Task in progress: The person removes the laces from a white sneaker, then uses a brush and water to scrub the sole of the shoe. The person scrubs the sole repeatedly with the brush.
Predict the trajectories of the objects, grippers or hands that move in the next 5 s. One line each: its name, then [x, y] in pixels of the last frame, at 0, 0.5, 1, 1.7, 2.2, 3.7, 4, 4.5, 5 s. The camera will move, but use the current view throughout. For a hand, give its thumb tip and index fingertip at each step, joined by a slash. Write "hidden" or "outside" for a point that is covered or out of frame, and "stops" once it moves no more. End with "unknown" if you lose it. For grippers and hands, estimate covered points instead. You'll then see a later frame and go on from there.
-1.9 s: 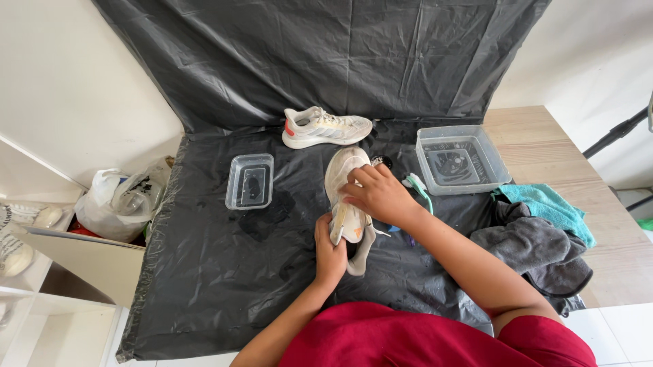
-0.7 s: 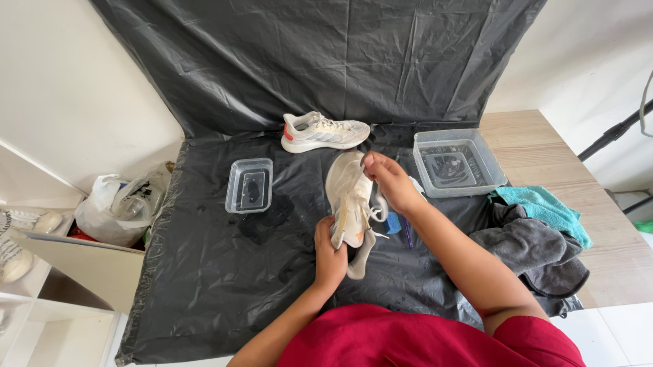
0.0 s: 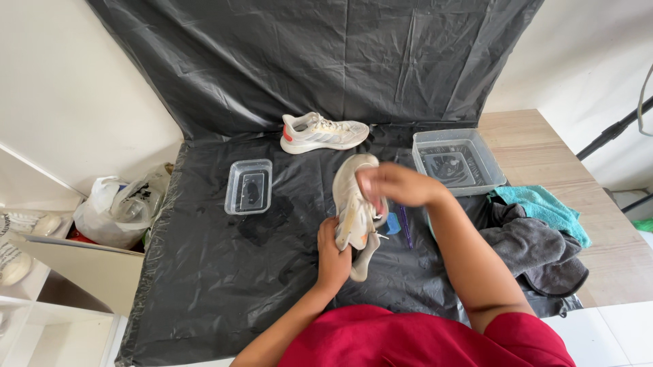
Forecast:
white sneaker with red and black sole: [356, 214] [350, 214] [351, 213] [340, 214] [346, 215] [346, 213] [348, 213] [350, 214] [341, 212]
white shoelace: [373, 211] [377, 233] [374, 217] [367, 179] [346, 206] [378, 174] [361, 194] [399, 157] [385, 184]
left hand: [344, 244]/[343, 226] [343, 243]/[339, 226] [337, 240]/[337, 223] [324, 243]/[327, 228] [331, 242]/[331, 225] [336, 243]/[334, 226] [339, 243]/[336, 225] [337, 244]/[336, 227] [329, 241]/[332, 227]
right hand: [361, 193]/[371, 208] [355, 206]/[359, 197] [357, 196]/[365, 188] [391, 152]/[383, 134] [344, 199]/[350, 193] [389, 131]/[392, 124] [360, 198]/[367, 191] [413, 132]/[409, 144] [380, 179]/[372, 174]

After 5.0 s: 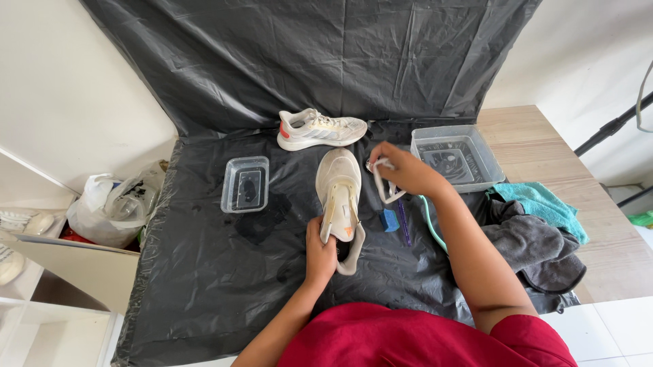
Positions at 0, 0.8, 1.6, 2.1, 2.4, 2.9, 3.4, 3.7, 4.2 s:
white sneaker with red and black sole: [340, 209] [344, 209] [342, 201] [346, 213] [349, 219] [355, 217] [340, 216] [346, 215] [348, 214]
white shoelace: [385, 181] [381, 123] [389, 141] stops
gray and yellow cloth: [522, 243] [522, 243] [522, 243] [522, 243] [522, 243] [522, 243] [522, 243] [522, 243] [502, 252]
left hand: [328, 239]/[330, 225] [338, 237]/[331, 220] [323, 221]/[328, 211] [341, 233]/[346, 229] [322, 229]/[326, 225] [312, 238]/[315, 222] [334, 187]/[310, 162] [334, 184]/[325, 157] [336, 178]/[336, 156]
right hand: [379, 177]/[371, 171] [377, 125]/[378, 112] [366, 213]/[364, 194] [365, 223]/[366, 207] [366, 228]/[366, 210] [361, 227]/[375, 207] [341, 253]/[355, 206] [446, 235]/[445, 224] [491, 239]/[480, 234]

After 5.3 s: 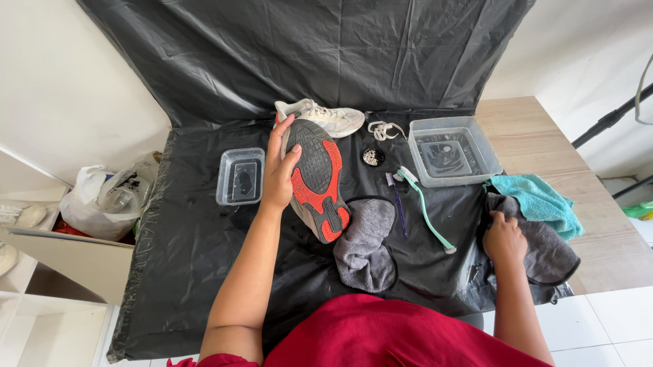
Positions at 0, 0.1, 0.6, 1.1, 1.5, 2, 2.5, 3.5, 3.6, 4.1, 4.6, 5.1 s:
white sneaker with red and black sole: [315, 180] [314, 179] [319, 184] [319, 178] [304, 165] [306, 160] [312, 159] [342, 192] [344, 192] [347, 198] [350, 197] [345, 198]
gray and yellow cloth: [365, 246] [365, 246] [365, 246] [363, 250] [359, 265] [350, 241] [362, 257] [363, 268] stops
gray and yellow cloth: [537, 245] [534, 245] [494, 242] stops
mint green long-handled brush: [424, 208] [424, 208] [424, 208] [424, 208] [424, 208] [424, 208] [424, 208] [424, 208] [424, 208] [424, 208] [417, 187] [433, 193]
small blue sponge: [384, 209] [384, 209] [384, 209] [384, 209] [384, 209] [384, 209] [384, 209] [381, 196] [384, 180] [382, 177] [385, 184] [385, 184]
left hand: [299, 153]/[293, 122] [298, 153]/[292, 122] [304, 149]/[301, 116] [298, 141]/[298, 110] [279, 128]/[274, 96] [290, 129]/[282, 95] [292, 127]/[285, 93] [338, 161]/[337, 129] [343, 162]/[343, 133] [347, 163]/[349, 135] [349, 164]/[351, 137] [335, 162]/[340, 139]
right hand: [486, 232]/[493, 215] [482, 231]/[484, 225] [367, 237]/[381, 189] [361, 215]/[358, 208] [374, 259]/[361, 250] [367, 205]/[365, 193] [358, 251]/[347, 242] [351, 218]/[349, 199] [360, 207]/[359, 199] [375, 199]/[375, 190] [400, 200]/[399, 187] [429, 196]/[431, 186]

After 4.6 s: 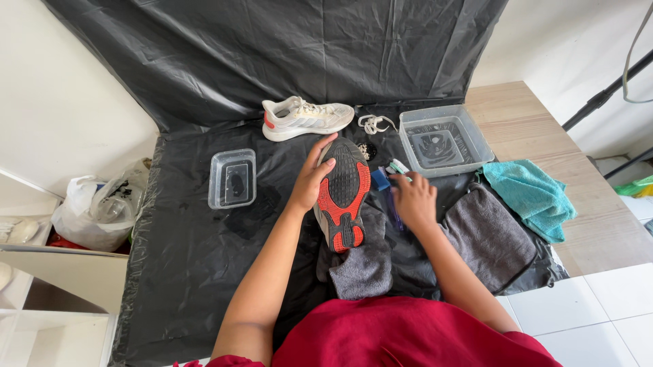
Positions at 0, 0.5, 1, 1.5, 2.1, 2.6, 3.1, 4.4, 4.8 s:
mint green long-handled brush: [409, 180] [425, 186] [438, 158] [456, 150] [446, 157] [454, 161] [457, 160] [463, 158] [475, 155]
left hand: [338, 161]/[339, 134] [324, 160]/[328, 136] [331, 166]/[334, 141] [330, 166]/[332, 140] [330, 165]/[333, 139] [332, 163]/[335, 137] [328, 159]/[333, 136] stops
right hand: [393, 194]/[392, 181] [422, 188]/[424, 178] [431, 158]/[435, 150] [463, 149]/[448, 145] [431, 154]/[431, 156] [437, 163]/[431, 157] [438, 161]/[432, 156] [446, 152]/[440, 153] [459, 148]/[456, 143]

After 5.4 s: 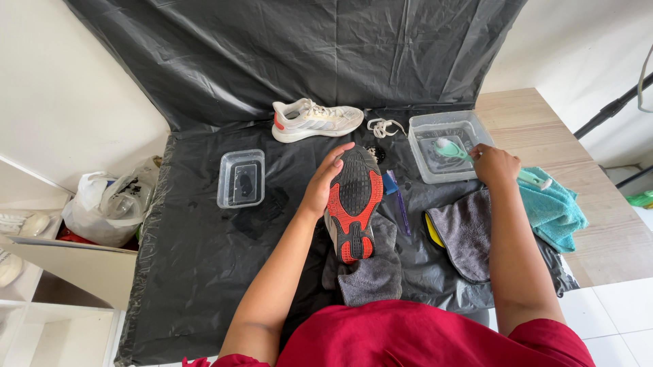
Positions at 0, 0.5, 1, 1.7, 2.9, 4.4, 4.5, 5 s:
mint green long-handled brush: [493, 164] [494, 159] [494, 167] [437, 164] [412, 127] [399, 132] [406, 122] [392, 146]
left hand: [345, 164]/[356, 145] [346, 166]/[358, 146] [345, 164]/[358, 145] [355, 166]/[372, 155] [344, 166]/[361, 156] [338, 163]/[354, 152] [341, 164]/[356, 152] [339, 165]/[351, 155]
right hand: [476, 156]/[471, 157] [479, 149]/[476, 149] [477, 156]/[475, 158] [421, 166]/[419, 171] [359, 159]/[385, 147] [349, 169]/[369, 152] [353, 157]/[379, 143] [340, 178]/[364, 165]

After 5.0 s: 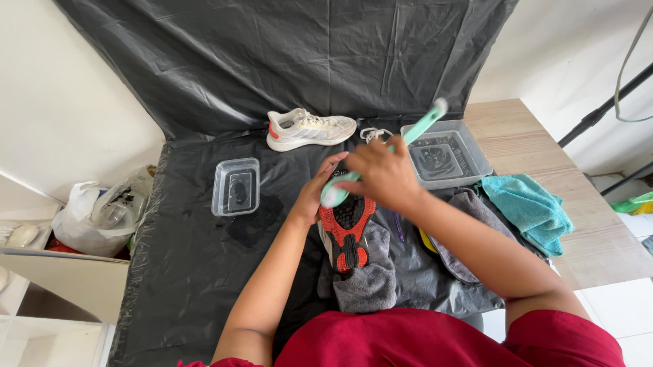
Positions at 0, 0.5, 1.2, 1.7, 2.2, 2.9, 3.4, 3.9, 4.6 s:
mint green long-handled brush: [385, 156] [382, 152] [386, 157] [380, 160] [382, 155] [383, 170] [373, 182] [381, 179] [404, 151]
left hand: [334, 174]/[345, 165] [333, 176]/[345, 164] [330, 173]/[345, 160] [330, 173]/[347, 162] [335, 174]/[352, 164] [333, 169]/[351, 160] [329, 165]/[350, 158] [334, 169]/[350, 161] [342, 172]/[359, 163]
right hand: [335, 187]/[358, 174] [332, 188]/[356, 173] [334, 189]/[358, 176] [333, 188]/[355, 178] [333, 191]/[357, 178] [336, 201]/[357, 188] [325, 222]/[347, 205] [336, 216]/[356, 200] [351, 181]/[373, 167]

